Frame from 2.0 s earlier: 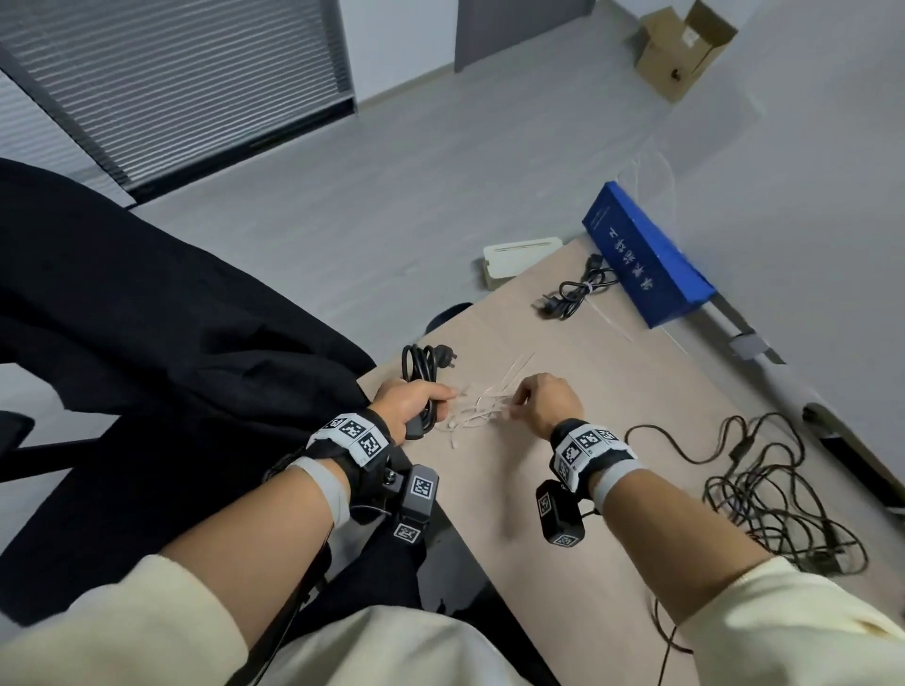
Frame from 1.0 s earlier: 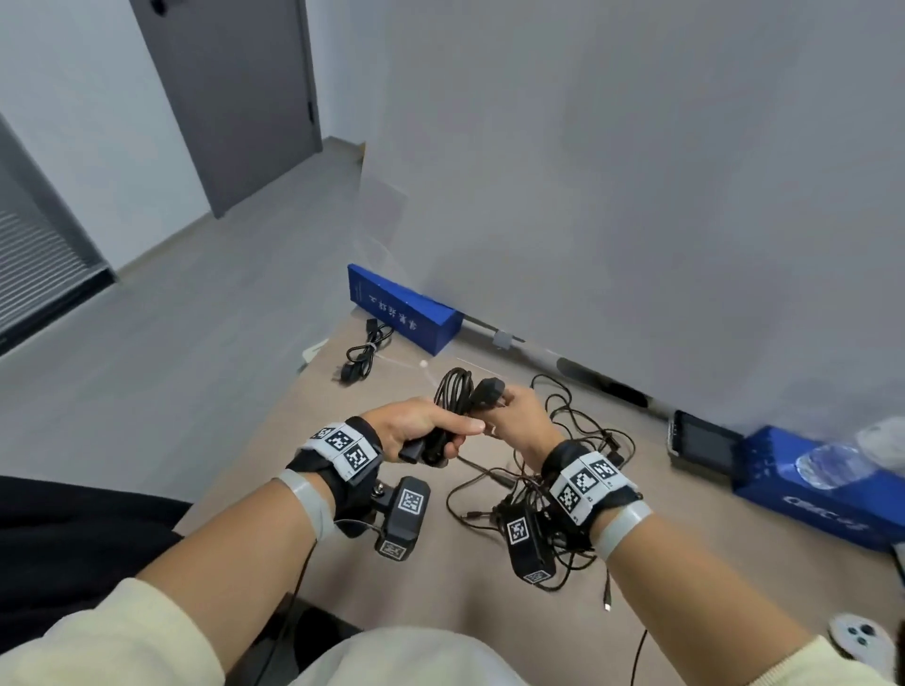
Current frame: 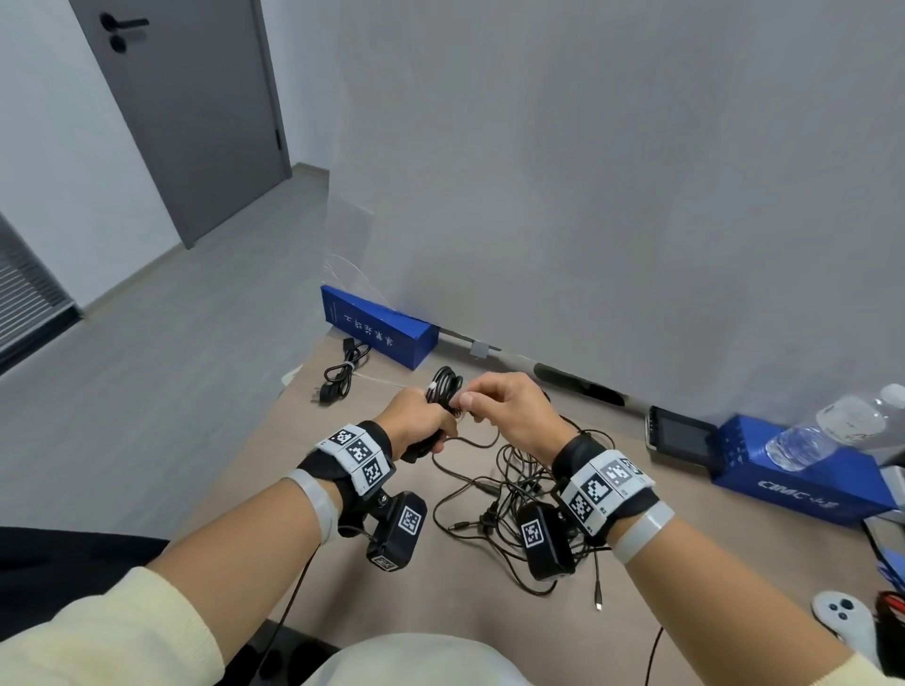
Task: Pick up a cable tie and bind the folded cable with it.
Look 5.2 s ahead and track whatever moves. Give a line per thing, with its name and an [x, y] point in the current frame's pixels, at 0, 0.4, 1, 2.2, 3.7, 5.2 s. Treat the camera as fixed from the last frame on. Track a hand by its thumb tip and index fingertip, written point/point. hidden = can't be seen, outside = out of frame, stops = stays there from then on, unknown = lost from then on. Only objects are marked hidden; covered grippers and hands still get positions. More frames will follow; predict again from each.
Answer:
thick black power cable: [438, 403] [440, 420] [442, 424] [448, 430] [468, 400] [374, 365]
white cable tie: [455, 402] [445, 403] [447, 405] [449, 418] [487, 409] [381, 371]
left hand: [450, 430]/[452, 420] [452, 444]/[454, 436] [449, 450]/[451, 440] [450, 448]/[448, 451] [490, 405]/[489, 408] [381, 367]/[383, 367]
right hand: [462, 398]/[456, 405] [446, 413]/[434, 392] [447, 412]/[437, 399] [454, 403]/[457, 409] [484, 414]/[484, 427] [392, 373]/[403, 366]

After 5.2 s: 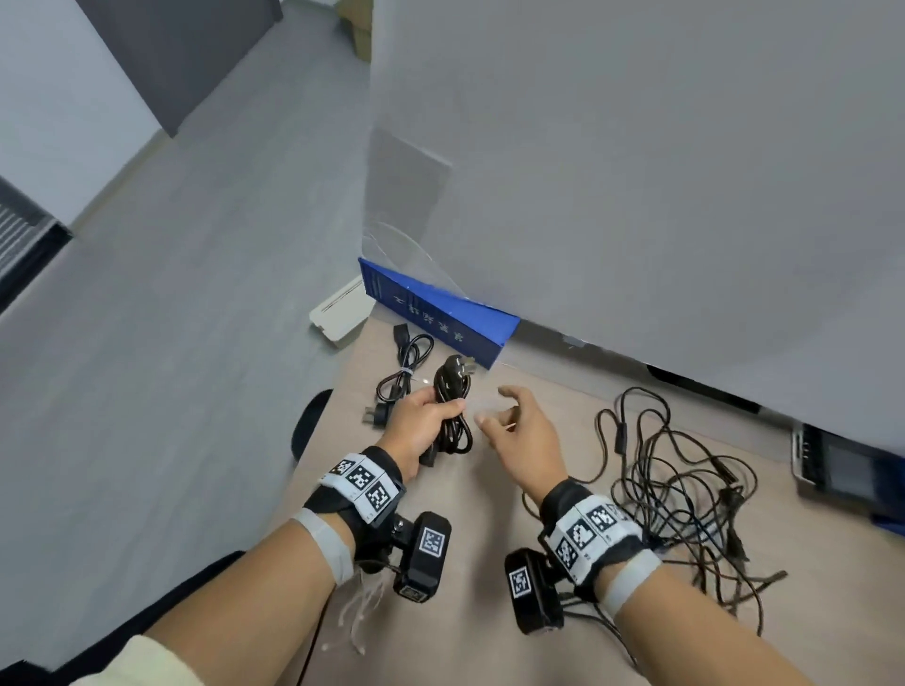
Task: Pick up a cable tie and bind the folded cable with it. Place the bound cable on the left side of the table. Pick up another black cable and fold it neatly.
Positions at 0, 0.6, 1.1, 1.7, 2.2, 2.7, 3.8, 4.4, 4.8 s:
thick black power cable: [451, 403] [431, 380] [415, 388] stops
white cable tie: [458, 402] [438, 385] stops
thin black power cable: hidden hidden hidden hidden [674, 611] [728, 593] [777, 546] [757, 564] [678, 488]
left hand: [461, 404]/[463, 402] [401, 398]/[391, 379] [387, 394]/[382, 366] [576, 525]/[568, 511] [644, 606]/[650, 581] [724, 558]/[729, 577] [777, 545]/[794, 532] [791, 522]/[807, 549] [670, 417]/[696, 445]
right hand: [478, 415]/[491, 399] [416, 392]/[440, 399] [426, 412]/[433, 423] [653, 528]/[645, 541] outside/[693, 665] [800, 610]/[788, 621] [781, 623]/[779, 551] [747, 576]/[741, 629] [736, 616]/[720, 618]

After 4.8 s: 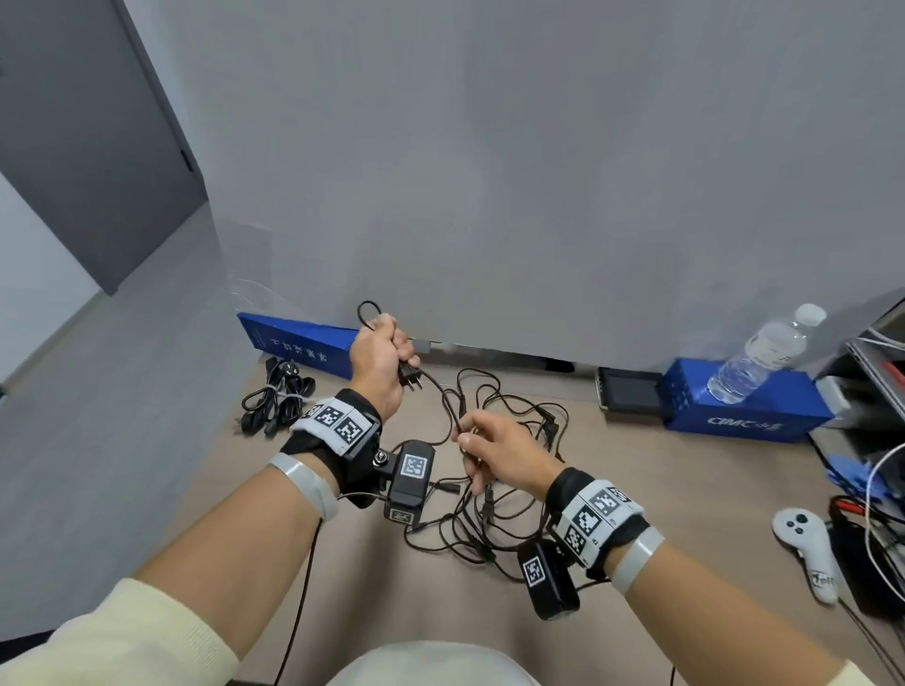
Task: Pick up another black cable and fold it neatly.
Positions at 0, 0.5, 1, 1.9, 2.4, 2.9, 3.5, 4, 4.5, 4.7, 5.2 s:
thin black power cable: [396, 356] [439, 396] [431, 421] [395, 368] [419, 392] [444, 435] [418, 372] [436, 417] [457, 403] [429, 367] [388, 353]
left hand: [384, 319]/[395, 326] [441, 360]/[452, 384] [448, 413]/[455, 431] [391, 328]/[407, 345] [445, 371]/[440, 383] [494, 439]/[466, 449] [450, 352]/[470, 371] [468, 388]/[484, 411] [485, 377]/[487, 401] [446, 334]/[466, 356] [405, 320]/[411, 343]
right hand: [460, 436]/[457, 445] [457, 416]/[456, 434] [477, 402]/[486, 411] [461, 452]/[453, 470] [443, 476]/[443, 481] [467, 440]/[480, 432] [515, 444]/[508, 460] [495, 389]/[496, 414] [486, 379]/[481, 426] [481, 414]/[490, 445] [497, 405]/[493, 428]

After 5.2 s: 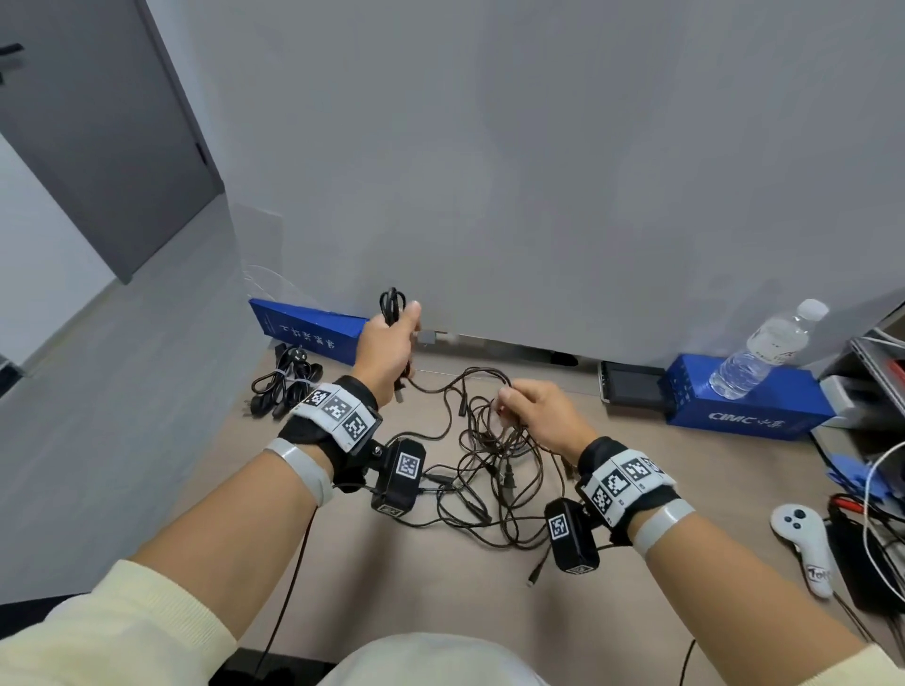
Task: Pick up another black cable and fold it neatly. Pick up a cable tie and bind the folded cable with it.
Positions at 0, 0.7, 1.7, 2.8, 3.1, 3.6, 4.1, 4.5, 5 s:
thin black power cable: [394, 337] [436, 403] [429, 375] [438, 413] [425, 403] [407, 403] [383, 459] [300, 498] [192, 510]
left hand: [411, 304]/[416, 328] [469, 397]/[467, 419] [469, 351]/[469, 375] [471, 421]/[469, 433] [462, 394]/[464, 406] [430, 380]/[436, 401] [407, 475]/[411, 456] [320, 507]/[316, 498] [219, 496]/[214, 506]
right hand: [499, 390]/[495, 413] [480, 376]/[490, 395] [458, 385]/[462, 420] [474, 388]/[478, 401] [495, 396]/[490, 414] [432, 422]/[446, 454] [368, 426]/[391, 448] [294, 470]/[296, 482] [238, 456]/[244, 474]

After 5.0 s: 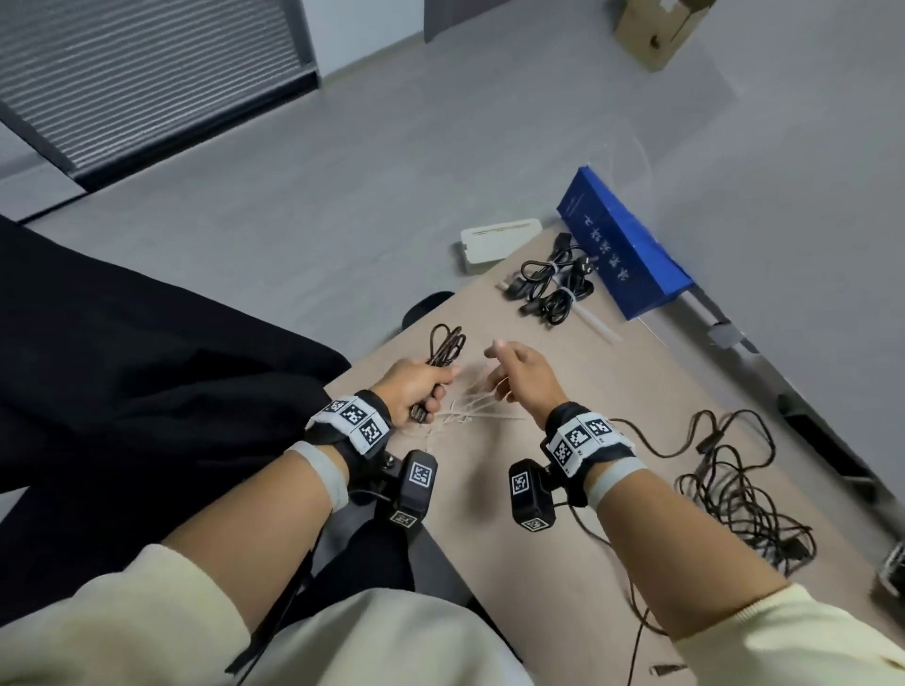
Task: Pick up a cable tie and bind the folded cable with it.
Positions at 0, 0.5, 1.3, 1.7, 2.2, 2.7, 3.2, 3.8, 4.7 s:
thin black power cable: [436, 368] [398, 367] [423, 377] [526, 386] [697, 438] [756, 453] [768, 440] [809, 537] [743, 478]
white cable tie: hidden [484, 365] [487, 372] [586, 416] [720, 477] [711, 558] [771, 518] [813, 492] [783, 507]
left hand: [461, 372]/[455, 381] [421, 369]/[413, 372] [449, 388]/[434, 389] [554, 407]/[539, 403] [716, 483]/[705, 460] [778, 488]/[774, 474] [800, 476]/[790, 461] [814, 585]/[802, 587] [737, 506]/[750, 518]
right hand: [493, 345]/[486, 364] [470, 390]/[469, 386] [486, 393]/[479, 388] [608, 421]/[602, 411] [739, 468]/[738, 465] [759, 533]/[741, 528] [768, 549]/[751, 556] [820, 541]/[801, 523] [810, 539]/[794, 534]

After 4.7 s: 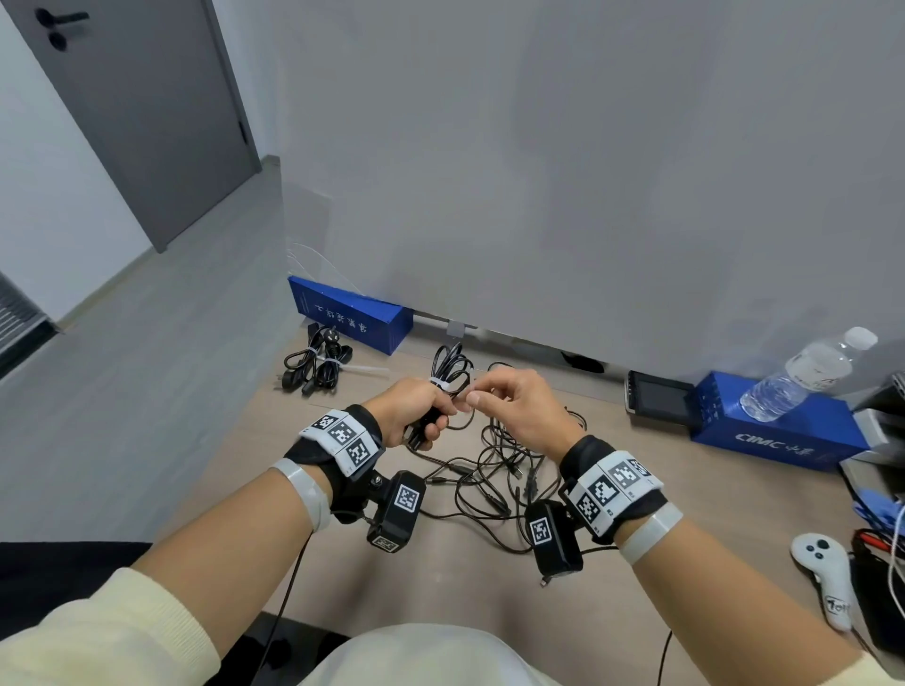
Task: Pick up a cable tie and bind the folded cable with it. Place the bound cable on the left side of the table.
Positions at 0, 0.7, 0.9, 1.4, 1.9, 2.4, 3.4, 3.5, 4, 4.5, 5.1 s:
thin black power cable: [440, 390] [442, 396] [443, 395] [443, 417] [441, 425] [436, 413] [481, 407] [484, 416] [435, 395] [371, 375] [364, 351]
white cable tie: [447, 388] [452, 399] [453, 397] [455, 401] [452, 415] [451, 408] [500, 414] [506, 421] [449, 401] [390, 387] [376, 351]
left hand: [448, 409]/[461, 411] [447, 420]/[450, 420] [449, 420]/[453, 421] [446, 438]/[462, 444] [442, 443]/[457, 447] [437, 434]/[459, 439] [503, 410]/[496, 421] [506, 417]/[498, 427] [456, 401]/[449, 402] [378, 371]/[377, 379] [354, 348]/[356, 347]
right hand: [470, 394]/[463, 398] [460, 419]/[440, 372] [461, 417]/[439, 375] [458, 414]/[448, 393] [458, 424]/[452, 415] [462, 400]/[465, 406] [500, 412]/[505, 436] [507, 418]/[513, 438] [449, 391]/[459, 413] [390, 379]/[398, 396] [355, 364]/[369, 374]

